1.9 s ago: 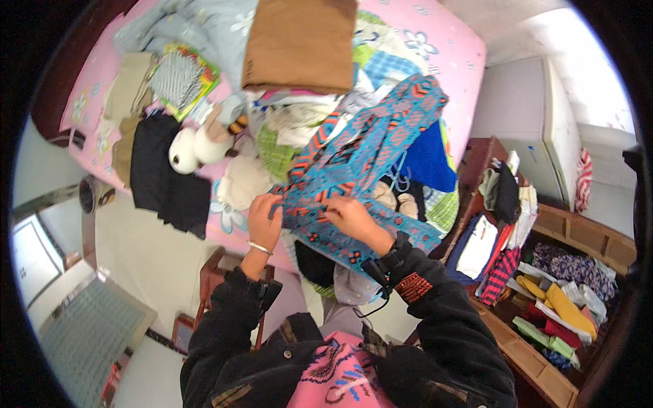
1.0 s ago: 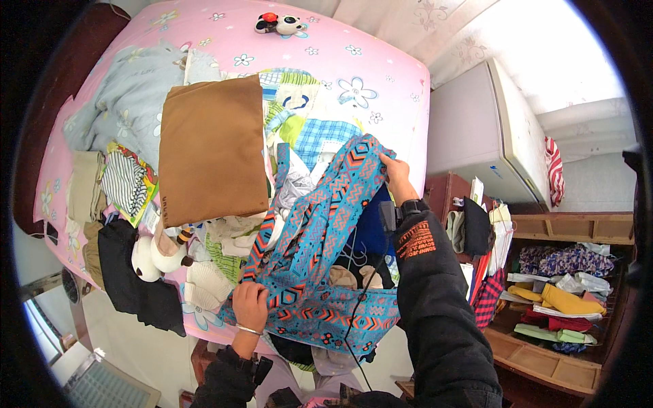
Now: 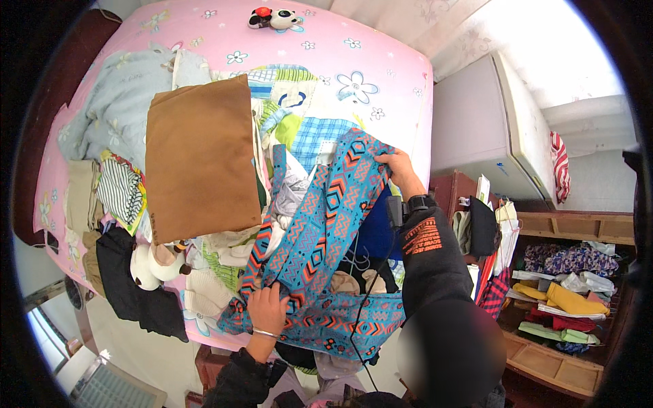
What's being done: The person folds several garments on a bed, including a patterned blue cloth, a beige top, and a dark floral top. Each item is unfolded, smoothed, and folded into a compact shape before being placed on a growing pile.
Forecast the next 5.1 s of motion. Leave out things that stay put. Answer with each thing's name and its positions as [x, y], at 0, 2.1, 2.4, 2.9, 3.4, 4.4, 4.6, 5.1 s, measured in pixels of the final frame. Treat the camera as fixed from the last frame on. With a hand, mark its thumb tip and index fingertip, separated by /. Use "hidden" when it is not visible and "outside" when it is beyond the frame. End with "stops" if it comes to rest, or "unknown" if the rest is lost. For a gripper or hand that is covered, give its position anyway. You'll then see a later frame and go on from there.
blue and orange patterned cloth: [311, 255] [314, 323] [320, 320] [310, 312] [309, 309] [344, 324] [361, 324] [361, 319]
left hand: [288, 300]/[278, 288] [271, 298]/[269, 262] [254, 303]/[245, 276] [255, 321]/[234, 285] [253, 324]/[250, 302] [309, 362]/[309, 327] [342, 363]/[343, 334] [379, 356]/[377, 332]
right hand: [376, 155]/[375, 150] [287, 398]/[282, 397] [292, 356]/[290, 354] [310, 316]/[312, 309] [294, 337]/[294, 320] [326, 313]/[305, 310] [344, 319]/[328, 317] [389, 326]/[388, 319]

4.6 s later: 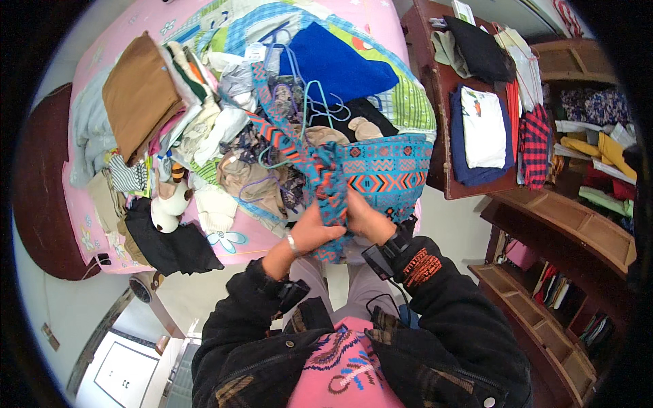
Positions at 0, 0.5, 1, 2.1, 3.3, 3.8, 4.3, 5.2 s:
blue and orange patterned cloth: [357, 178] [375, 180] [377, 176] [367, 183] [340, 180] [379, 183] [378, 184] [406, 187]
left hand: [342, 230]/[338, 195] [405, 222]/[396, 193] [331, 213]/[322, 200] [316, 206]/[315, 201] [319, 215]/[309, 193] [365, 208]/[354, 186] [358, 193]/[346, 190] [416, 213]/[411, 185]
right hand: [335, 177]/[320, 182] [406, 182]/[406, 176] [329, 161]/[336, 136] [384, 198]/[402, 175] [325, 184]/[318, 173] [394, 173]/[397, 163] [393, 172]/[390, 171] [428, 169]/[417, 162]

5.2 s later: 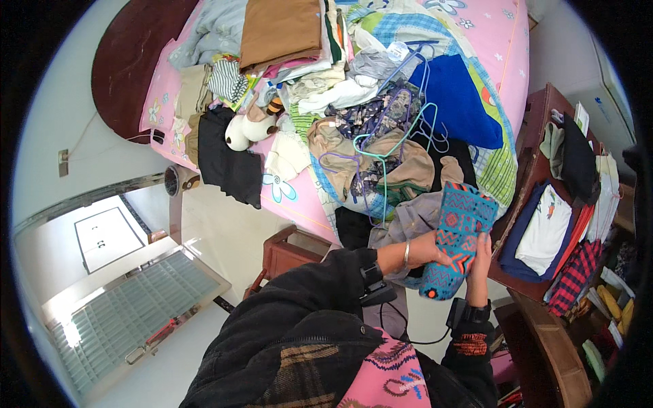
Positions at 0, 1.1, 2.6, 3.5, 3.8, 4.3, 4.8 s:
blue and orange patterned cloth: [459, 238] [283, 171] stops
teal and purple hangers: [383, 158] [383, 158] [429, 239] [250, 161] [247, 152] [203, 167] [148, 215]
blue hangers: [416, 82] [416, 82] [416, 82] [420, 82] [395, 58] outside hidden
dark floral top: [380, 117] [380, 117] [380, 117] [380, 117] [380, 117] [424, 102] [409, 119]
left hand: [453, 264]/[463, 240] [273, 197]/[263, 173] [315, 178]/[327, 169] [225, 174]/[232, 173] [227, 172]/[235, 171] [203, 175]/[213, 171] [144, 193]/[149, 184]
right hand: [483, 236]/[477, 226] [315, 208]/[320, 198] [381, 253]/[370, 242] [445, 125]/[431, 130] [415, 91]/[405, 90] unknown

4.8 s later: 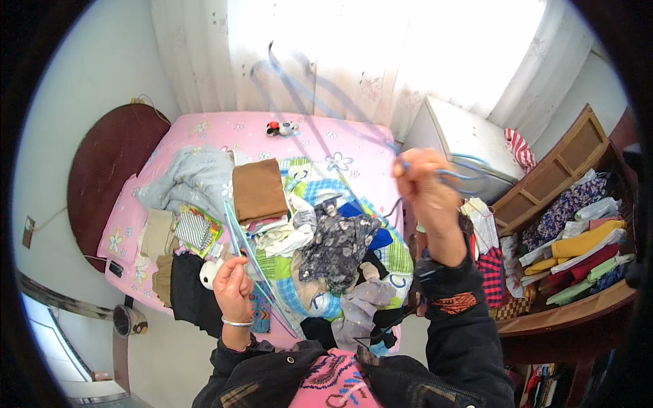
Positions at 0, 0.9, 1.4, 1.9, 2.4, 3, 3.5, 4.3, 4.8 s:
teal and purple hangers: [255, 270] [297, 290] [247, 334] [228, 345] [138, 281] [146, 226] stops
blue hangers: [347, 120] [342, 238] [327, 268] [221, 340] [135, 278] [146, 222] stops
dark floral top: [337, 245] [337, 245] [337, 245] [337, 245] [337, 245] [337, 245] [337, 245] [334, 251] [329, 276]
left hand: [239, 265]/[245, 260] [289, 267]/[297, 256] [284, 302]/[284, 294] [199, 335]/[198, 332] [108, 262]/[110, 262] [183, 263]/[184, 259] [237, 292]/[238, 288] [275, 318]/[274, 313] [302, 276]/[318, 277]
right hand: [419, 161]/[401, 178] [298, 294]/[305, 279] [285, 314]/[287, 301] [451, 396]/outside [176, 254]/[138, 291] [143, 248]/[110, 248] [371, 280]/[348, 272] [350, 267]/[356, 265] [339, 319]/[329, 315]

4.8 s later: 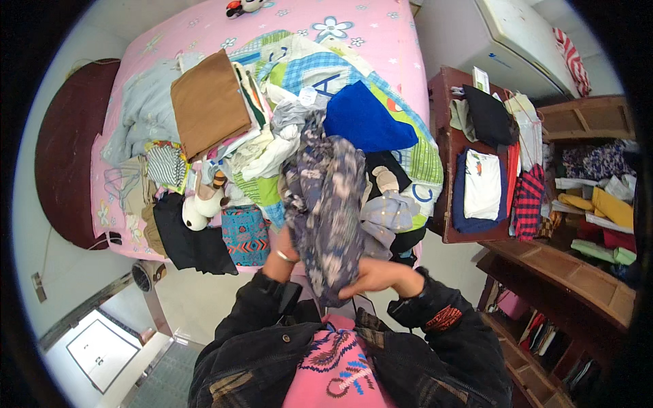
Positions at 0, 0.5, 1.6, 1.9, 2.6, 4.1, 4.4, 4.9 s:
dark floral top: [326, 209] [200, 268] [297, 205] [309, 245] stops
beige top: [312, 199] [320, 190] [437, 244] [354, 272] [330, 288] [318, 249] [360, 298] [342, 267]
left hand: [291, 211]/[313, 206] [177, 310]/[181, 277] [280, 221]/[269, 206] [324, 229]/[379, 233] [290, 285]/[350, 253] [56, 234]/[68, 152] unknown
right hand: [341, 291]/[328, 280] [349, 187]/[367, 168] [458, 227]/[446, 209] [358, 358]/[347, 348] [407, 309]/[431, 240] [497, 235]/[503, 219] [474, 341]/[458, 344] [411, 380]/[412, 365]

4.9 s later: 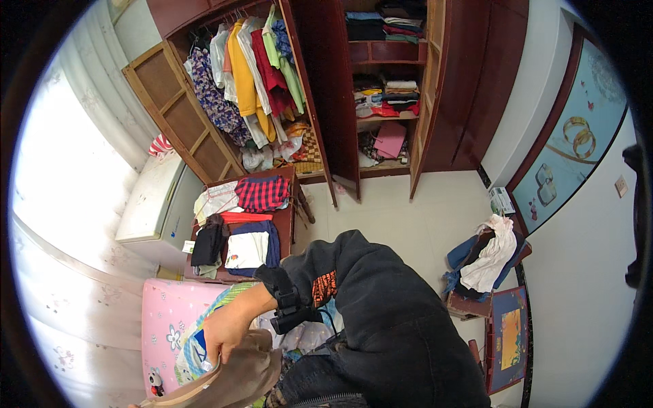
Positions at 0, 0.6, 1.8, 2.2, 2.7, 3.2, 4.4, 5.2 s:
beige top: [235, 377] [208, 378] [188, 396] [188, 397] [190, 392] [186, 378] [231, 348] [268, 354]
left hand: outside/[135, 406] outside outside outside outside outside [165, 393]/[164, 387] [321, 390]/[329, 389]
right hand: [228, 366]/[217, 365] [206, 328]/[197, 334] [158, 330]/[155, 335] [156, 336]/[156, 338] [159, 329]/[152, 321] [140, 301]/[140, 303] [258, 357]/[245, 355] [324, 368]/[322, 371]

